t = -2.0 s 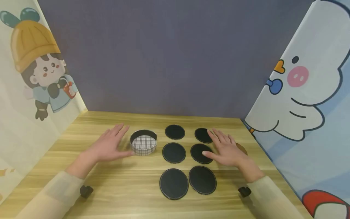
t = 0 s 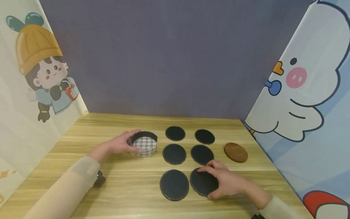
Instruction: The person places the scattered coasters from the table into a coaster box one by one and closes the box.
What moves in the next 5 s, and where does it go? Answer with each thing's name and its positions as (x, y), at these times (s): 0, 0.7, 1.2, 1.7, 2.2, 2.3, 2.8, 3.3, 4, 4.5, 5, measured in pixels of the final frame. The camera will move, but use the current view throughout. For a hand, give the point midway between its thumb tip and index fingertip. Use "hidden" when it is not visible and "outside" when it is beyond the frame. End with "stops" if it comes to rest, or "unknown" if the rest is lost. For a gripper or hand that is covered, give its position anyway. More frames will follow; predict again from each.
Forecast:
round black coaster: (204, 181) (202, 168) (190, 151) (177, 141) (165, 139) (162, 138) (150, 140) (145, 140) (143, 141) (144, 143) (144, 144)
right hand: (204, 186) (202, 170) (190, 154) (177, 143) (164, 140) (161, 140) (150, 141) (146, 142) (143, 142) (145, 142) (159, 144)

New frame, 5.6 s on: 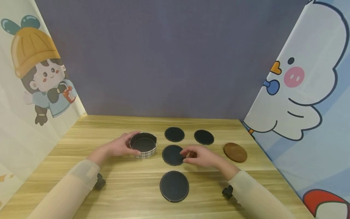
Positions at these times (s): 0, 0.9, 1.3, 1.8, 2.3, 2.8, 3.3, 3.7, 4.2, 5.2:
round black coaster: (201, 155) (201, 155) (202, 155) (203, 158) (201, 160) (201, 160) (201, 161) (202, 161) (201, 156) (182, 145)
right hand: (184, 159) (208, 158) (204, 158) (205, 161) (206, 164) (200, 161) (200, 162) (201, 163) (201, 156) (181, 146)

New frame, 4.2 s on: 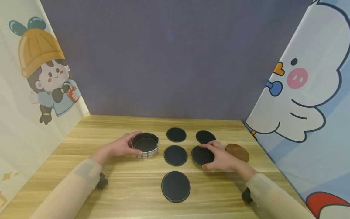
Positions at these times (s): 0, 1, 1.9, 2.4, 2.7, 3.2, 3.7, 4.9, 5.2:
round black coaster: (203, 156) (184, 146) (158, 143) (149, 142) (146, 142) (144, 142) (145, 144) stops
right hand: (203, 157) (182, 146) (157, 144) (149, 142) (145, 143) (143, 143) (144, 144) (164, 144) (176, 148)

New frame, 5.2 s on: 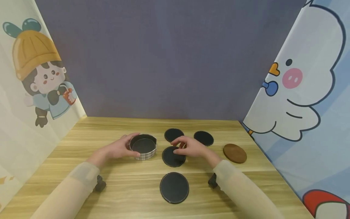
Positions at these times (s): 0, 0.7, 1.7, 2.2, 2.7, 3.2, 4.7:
round black coaster: (203, 138) (203, 138) (204, 138) (204, 138) (203, 138) (204, 139) (202, 153)
right hand: (174, 149) (199, 150) (208, 137) (203, 136) (201, 137) (201, 138) (200, 156)

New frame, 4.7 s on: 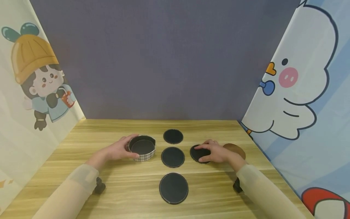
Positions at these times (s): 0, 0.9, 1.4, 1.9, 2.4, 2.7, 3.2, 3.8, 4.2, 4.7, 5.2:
round black coaster: (201, 153) (201, 156) (201, 156) (201, 157) (201, 157) (201, 153) (197, 148) (186, 146) (176, 145) (163, 145) (156, 144)
right hand: (199, 156) (200, 158) (201, 158) (200, 158) (200, 159) (200, 154) (197, 148) (185, 146) (175, 145) (162, 145) (155, 144)

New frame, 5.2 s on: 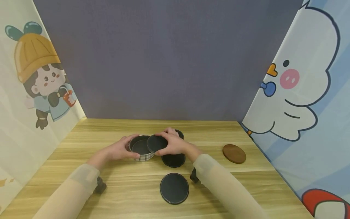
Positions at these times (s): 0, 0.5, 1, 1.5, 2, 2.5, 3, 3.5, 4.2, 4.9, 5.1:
round black coaster: (157, 144) (148, 144) (143, 145) stops
right hand: (156, 144) (147, 144) (142, 145) (140, 146) (141, 146) (144, 145) (159, 146) (175, 158) (178, 187) (177, 193) (181, 192)

